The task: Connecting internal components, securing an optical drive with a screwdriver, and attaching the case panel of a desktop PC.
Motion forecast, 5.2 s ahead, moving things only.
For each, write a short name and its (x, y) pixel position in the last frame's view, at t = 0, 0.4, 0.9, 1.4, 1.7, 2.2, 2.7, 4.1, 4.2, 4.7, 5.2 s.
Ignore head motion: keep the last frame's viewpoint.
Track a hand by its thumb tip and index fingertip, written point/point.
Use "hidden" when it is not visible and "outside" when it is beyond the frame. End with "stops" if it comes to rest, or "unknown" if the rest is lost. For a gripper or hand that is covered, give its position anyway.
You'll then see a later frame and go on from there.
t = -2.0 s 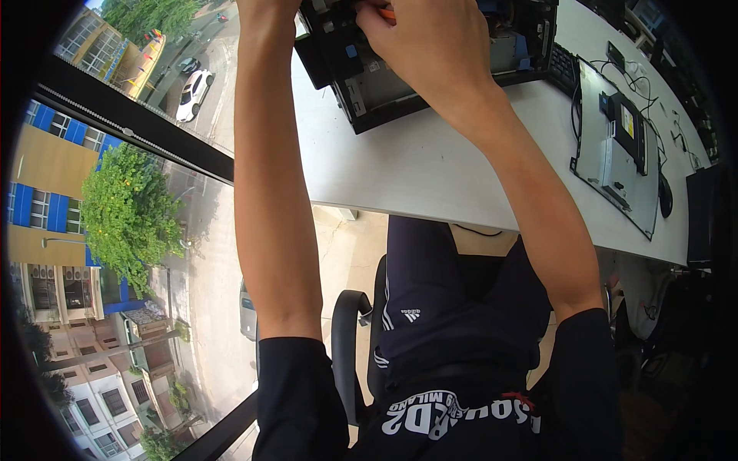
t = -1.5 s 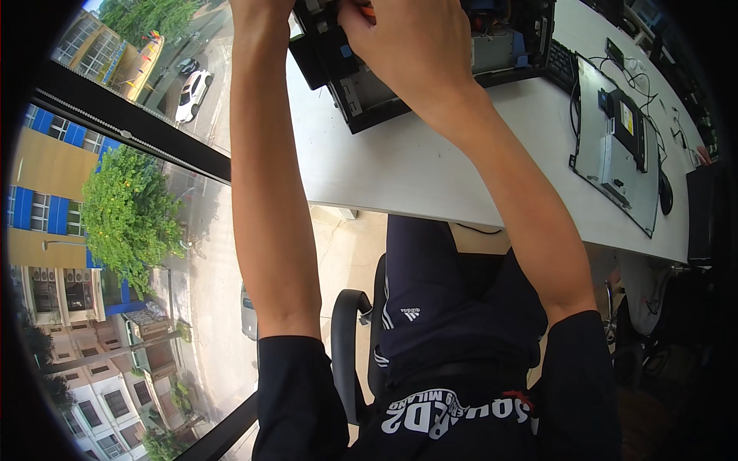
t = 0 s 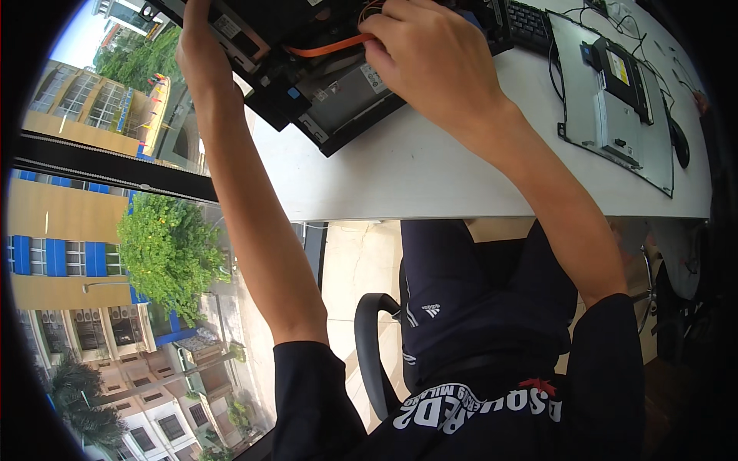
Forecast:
black desktop PC case: (340, 35) (335, 24) (331, 29) (323, 29) (334, 25) (337, 20) (331, 25) (314, 27) (312, 26) (330, 21) (350, 24)
orange SATA cable: (326, 48) (284, 70) (292, 59) (276, 67) (285, 66) (284, 64) (299, 65) (319, 84) stops
left hand: outside outside outside (180, 6)/outside outside outside (194, 1)/outside (160, 72)/(169, 56) (161, 73)/(169, 57) (171, 76)/(180, 59) (193, 53)/(198, 48)
right hand: (381, 38)/(386, 34) (313, 62)/(311, 52) (306, 43)/(317, 43) (288, 59)/(302, 47) (294, 55)/(296, 56) (294, 56)/(294, 57) (299, 85)/(310, 56) (650, 138)/(656, 125) (646, 122)/(653, 105) (642, 132)/(622, 54) (640, 129)/(611, 45)

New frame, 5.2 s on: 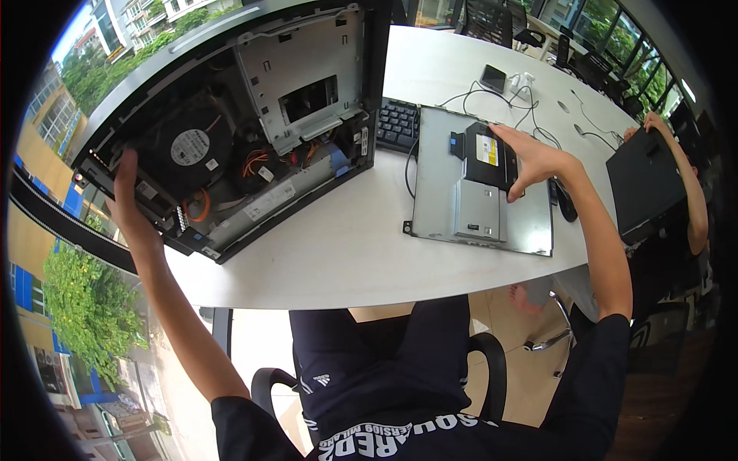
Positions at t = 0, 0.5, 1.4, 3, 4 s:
black desktop PC case: (248, 133) (250, 131) (242, 116) stops
black optical drive with yellow label: (488, 156) (508, 134) (339, 154) (310, 212) (326, 143)
left hand: (125, 159)/(130, 146) (133, 159)/(136, 146) (292, 262)/(215, 211) (266, 196)/(269, 180) (285, 207)/(286, 206)
right hand: (515, 201)/(493, 125) (531, 188)/(515, 99) (330, 228)/(325, 140) (371, 181)/(353, 160) (358, 201)/(334, 179)

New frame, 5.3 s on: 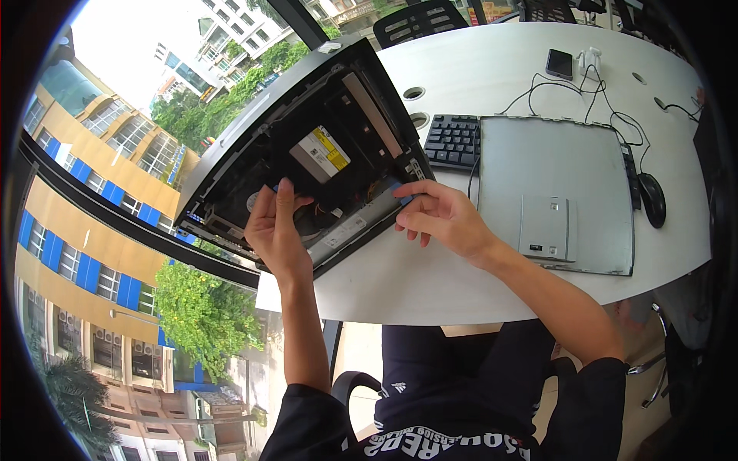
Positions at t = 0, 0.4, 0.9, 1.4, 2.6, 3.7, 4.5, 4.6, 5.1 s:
left hand: (285, 183)/(291, 183) (289, 180)/(296, 177) (290, 178)/(282, 175) (295, 173)/(279, 177) (299, 118)/(241, 86) (309, 121)/(268, 95) (293, 118)/(269, 102) stops
right hand: (401, 221)/(395, 200) (405, 218)/(399, 197) (407, 219)/(400, 199) (415, 222)/(406, 187) (408, 247)/(390, 199) (383, 218)/(348, 189) (387, 218)/(356, 182) (382, 219)/(358, 172) (329, 182)/(397, 86)

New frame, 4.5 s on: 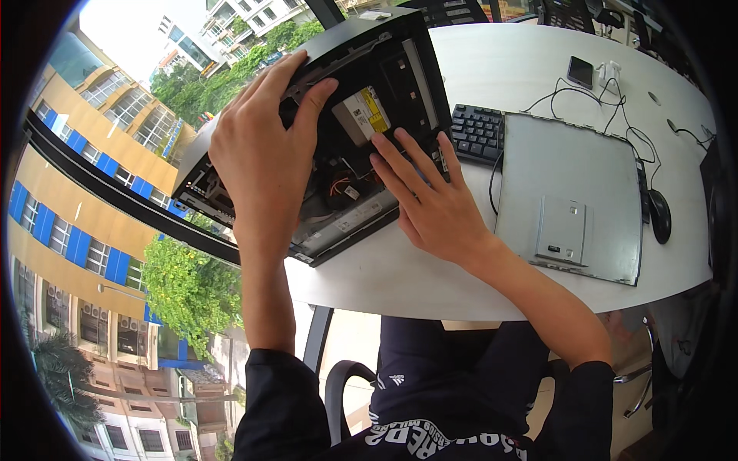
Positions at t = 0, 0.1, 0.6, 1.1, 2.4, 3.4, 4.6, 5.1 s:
left hand: (326, 84)/(297, 64) (325, 85)/(296, 65) (328, 86)/(300, 64) (328, 85)/(298, 63) (346, 83)/(301, 54) (345, 127)/(293, 70) (317, 129)/(284, 73) (318, 134)/(284, 75)
right hand: (406, 204)/(380, 163) (402, 205)/(385, 152) (350, 160)/(439, 67) (355, 157)/(446, 62) (380, 97)/(401, 51) (389, 104)/(407, 56) stops

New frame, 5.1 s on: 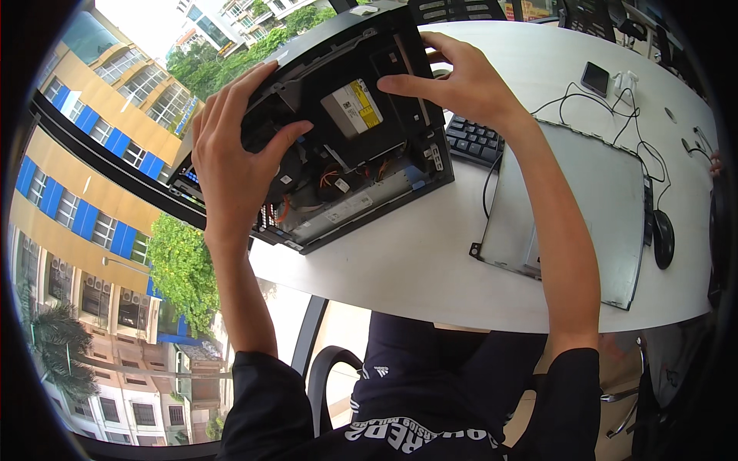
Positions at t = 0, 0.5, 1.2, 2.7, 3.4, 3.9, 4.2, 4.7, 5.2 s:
black desktop PC case: (318, 133) (323, 132) (318, 137) (326, 154) stops
left hand: (305, 128)/(273, 70) (312, 120)/(275, 69) (313, 120)/(273, 71) (287, 213)/(194, 143) (277, 214)/(189, 149) unknown
right hand: (381, 96)/(403, 54) (384, 102)/(404, 53) (393, 97)/(406, 52) (411, 117)/(408, 69) (406, 120)/(407, 71) (403, 117)/(416, 65) (406, 110)/(422, 57) (400, 114)/(421, 65) (404, 114)/(412, 75)

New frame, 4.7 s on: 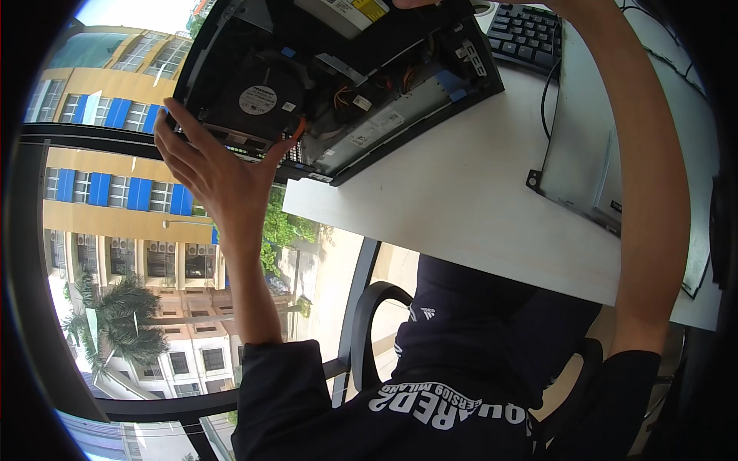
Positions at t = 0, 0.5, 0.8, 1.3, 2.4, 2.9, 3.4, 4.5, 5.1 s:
gray metal case side panel: (605, 141) (605, 141) (605, 141) (605, 141) (605, 141) (647, 146) (649, 144) (523, 260) (441, 254)

